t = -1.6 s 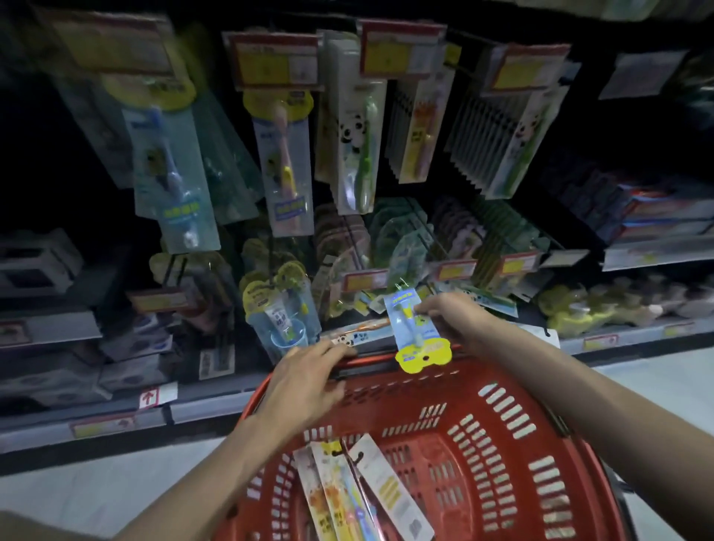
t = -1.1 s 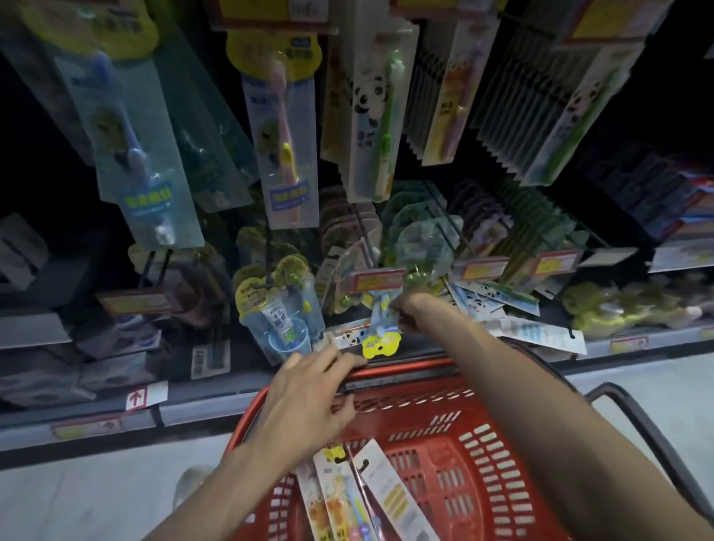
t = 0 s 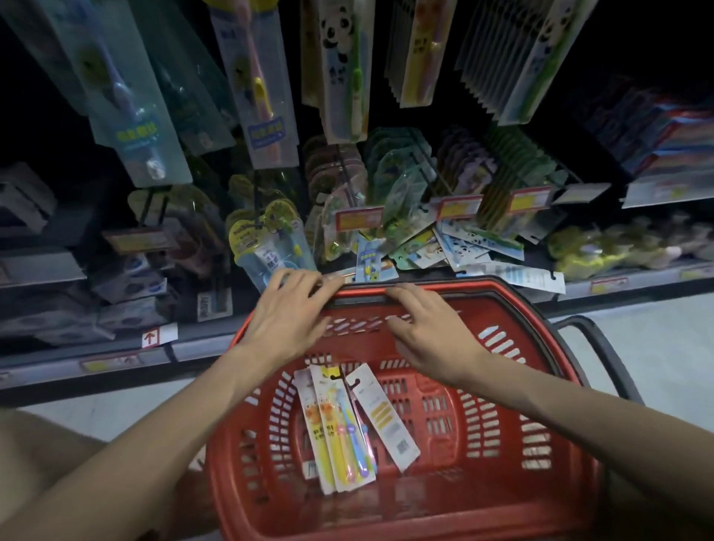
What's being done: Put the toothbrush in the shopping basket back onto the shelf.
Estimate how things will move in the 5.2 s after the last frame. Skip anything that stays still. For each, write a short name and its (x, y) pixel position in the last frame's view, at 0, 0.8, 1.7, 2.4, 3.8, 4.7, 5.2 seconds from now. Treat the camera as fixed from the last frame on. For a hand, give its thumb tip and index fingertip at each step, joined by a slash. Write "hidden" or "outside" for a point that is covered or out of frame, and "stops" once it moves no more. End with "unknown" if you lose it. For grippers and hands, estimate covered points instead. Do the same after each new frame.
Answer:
purple toothbrush in orange cartoon pack: (427, 47) (427, 47) (427, 47) (427, 47) (468, 13) (346, 390) (363, 398)
yellow toothbrush in orange cartoon pack: (383, 416) (392, 411) (374, 419) (365, 419) (365, 419) (365, 419) hidden
left hand: (327, 317)/(335, 274) (313, 321)/(314, 276) (312, 327)/(313, 278) (390, 218)/(383, 158) (389, 103)/(394, 62) (332, 276)/(343, 239) (329, 222)/(339, 187)
right hand: (403, 332)/(403, 323) (405, 419)/(392, 404) (377, 402)/(397, 402) (421, 227)/(419, 215) (440, 25)/(477, 15) (325, 396)/(352, 368) (350, 314)/(344, 304)

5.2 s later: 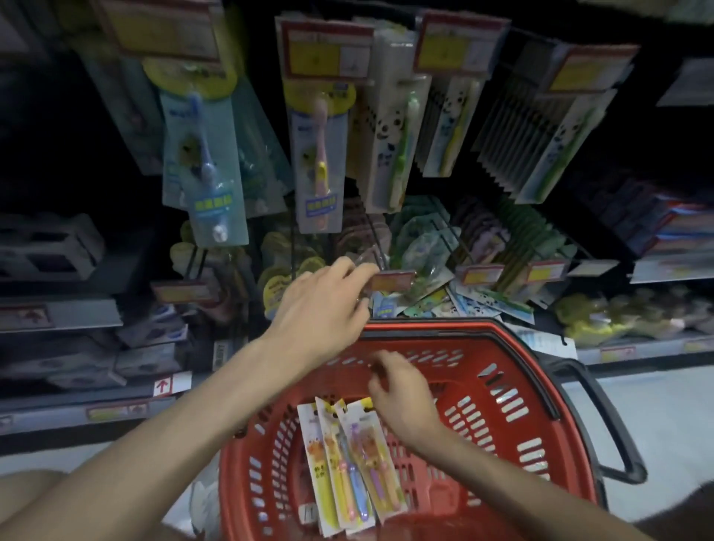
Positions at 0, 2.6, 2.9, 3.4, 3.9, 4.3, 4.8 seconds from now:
bunch of panda toothbrush packs: (393, 128) (398, 114) (403, 126) (441, 180) (451, 407) (449, 458) (451, 465)
left hand: (370, 291)/(379, 259) (407, 139)/(377, 82) (420, 137)/(392, 94) (473, 182)/(437, 128) (463, 402)/(457, 370) (467, 440)/(450, 445) (458, 440)/(439, 454)
right hand: (375, 377)/(368, 366) (387, 110)/(394, 105) (400, 105)/(401, 93) (423, 133)/(444, 98) (431, 345)/(436, 340) (455, 394)/(462, 395) (440, 389)/(446, 396)

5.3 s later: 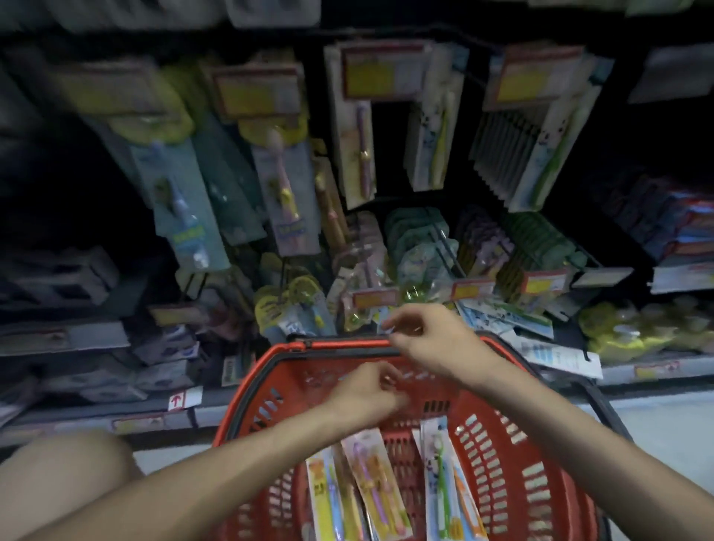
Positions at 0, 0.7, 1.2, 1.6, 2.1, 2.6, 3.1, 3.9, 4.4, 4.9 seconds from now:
purple toothbrush in orange cartoon pack: (377, 484) (377, 484) (377, 484) (377, 484) (377, 484) (377, 484) (373, 490) (375, 477) (396, 389) (440, 284)
yellow toothbrush in orange cartoon pack: hidden hidden hidden hidden hidden hidden (385, 516) (388, 504) (408, 398) (455, 296)
yellow toothbrush in orange cartoon pack: hidden hidden hidden hidden hidden hidden hidden (357, 484) (373, 399) (407, 302)
yellow and pink toothbrush in orange cartoon pack: (329, 201) (339, 218) (368, 160) (370, 162) (358, 159) stops
left hand: (418, 401)/(411, 389) (325, 278)/(343, 276) (350, 248)/(367, 247) (359, 246)/(377, 245) (348, 286)/(366, 288) (328, 384)/(338, 382) (312, 426)/(317, 417) (319, 410)/(326, 407) (346, 348)/(346, 345) (424, 313)/(403, 258)
right hand: (393, 336)/(382, 330) (317, 182)/(330, 182) (353, 132)/(360, 126) (366, 116)/(360, 127) (377, 162)/(390, 139) (371, 389)/(369, 364) (330, 464)/(370, 427) (350, 460)/(367, 441) (372, 386)/(384, 358) (408, 285)/(426, 262)

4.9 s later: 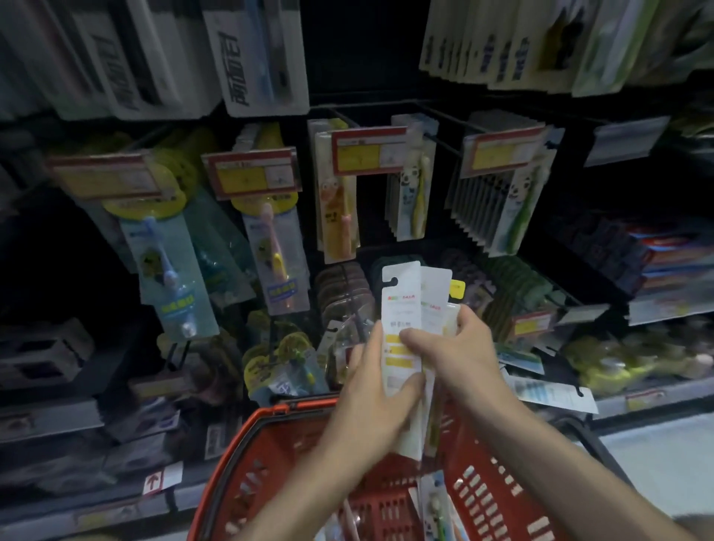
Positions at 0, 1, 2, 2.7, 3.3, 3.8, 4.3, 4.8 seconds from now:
purple toothbrush in orange cartoon pack: (433, 335) hidden hidden (453, 316) (391, 295) (371, 298) (330, 227) (336, 207)
yellow toothbrush in orange cartoon pack: (448, 346) hidden hidden (421, 337) (400, 293) (352, 263) (316, 260) (322, 264)
yellow toothbrush in orange cartoon pack: (402, 355) hidden hidden (340, 206) (340, 206) (340, 206) hidden hidden

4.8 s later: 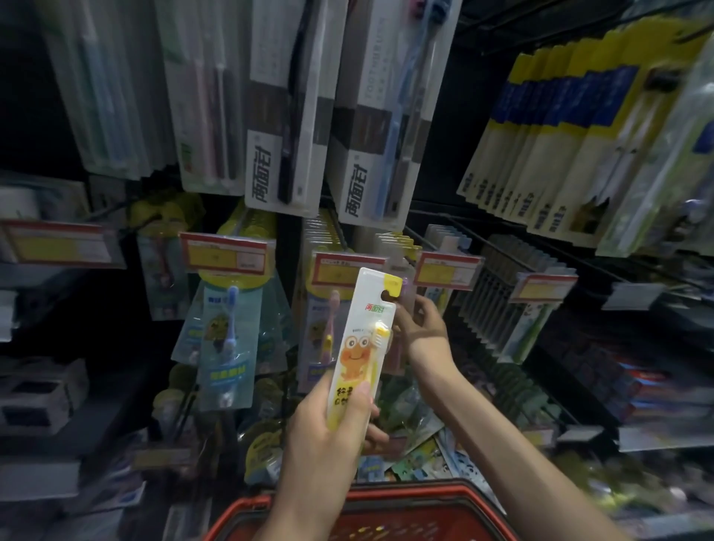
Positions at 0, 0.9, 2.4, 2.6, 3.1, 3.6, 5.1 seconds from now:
purple toothbrush in orange cartoon pack: (402, 307) (393, 269) hidden hidden hidden hidden hidden
yellow toothbrush in orange cartoon pack: (363, 349) (391, 354) (382, 310) stops
pink toothbrush in orange cartoon pack: hidden hidden hidden hidden outside outside (404, 449)
left hand: (364, 377)/(377, 374) (403, 367)/(407, 362) (409, 404)/(405, 367) (408, 430)/(404, 392) outside/(339, 528) outside (408, 430)/(412, 485)
right hand: (394, 301)/(399, 295) (402, 360)/(396, 351) (427, 382)/(440, 347) (436, 445)/(451, 394) outside/(407, 526) outside (410, 493)/(414, 459)

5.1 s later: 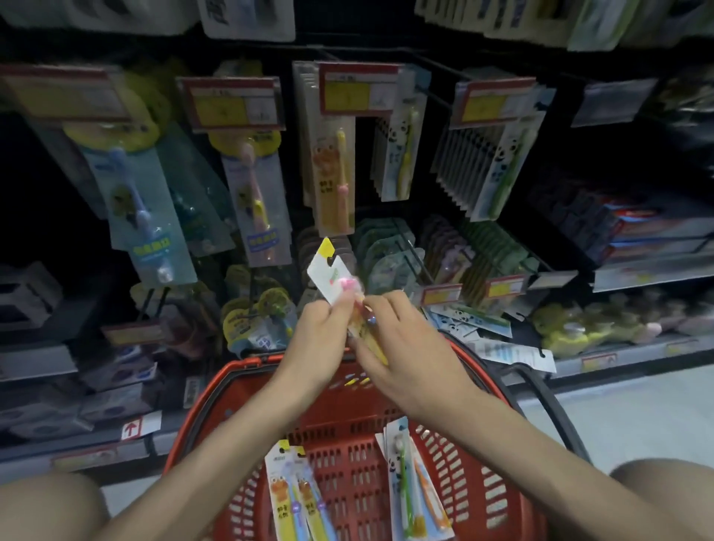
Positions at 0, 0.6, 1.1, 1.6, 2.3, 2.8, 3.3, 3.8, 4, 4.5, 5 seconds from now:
pink toothbrush in orange cartoon pack: (348, 301) (344, 237) (342, 190) (345, 182) (343, 200) stops
pair of blue toothbrushes in orange cartoon packs: (297, 493) (297, 493) (297, 493) (297, 493) (297, 493) (297, 493) (297, 493) (280, 520) (277, 517) (297, 497) (315, 409)
left hand: (349, 283)/(359, 331) (333, 218)/(344, 238) (330, 212)/(337, 198) (329, 227)/(330, 207) (326, 282)/(317, 246) (278, 408)/(274, 362) (221, 482)/(223, 446) (218, 492)/(224, 477) (217, 488)/(221, 473) (216, 473)/(219, 466) (266, 399)/(263, 384)
right hand: (354, 336)/(362, 310) (356, 272)/(352, 264) (348, 217)/(342, 204) (342, 209)/(337, 204) (345, 276)/(356, 246) (317, 420)/(321, 367) (316, 523)/(316, 490) outside/(287, 488) outside/(288, 474) (293, 521)/(289, 479) (323, 455)/(309, 386)

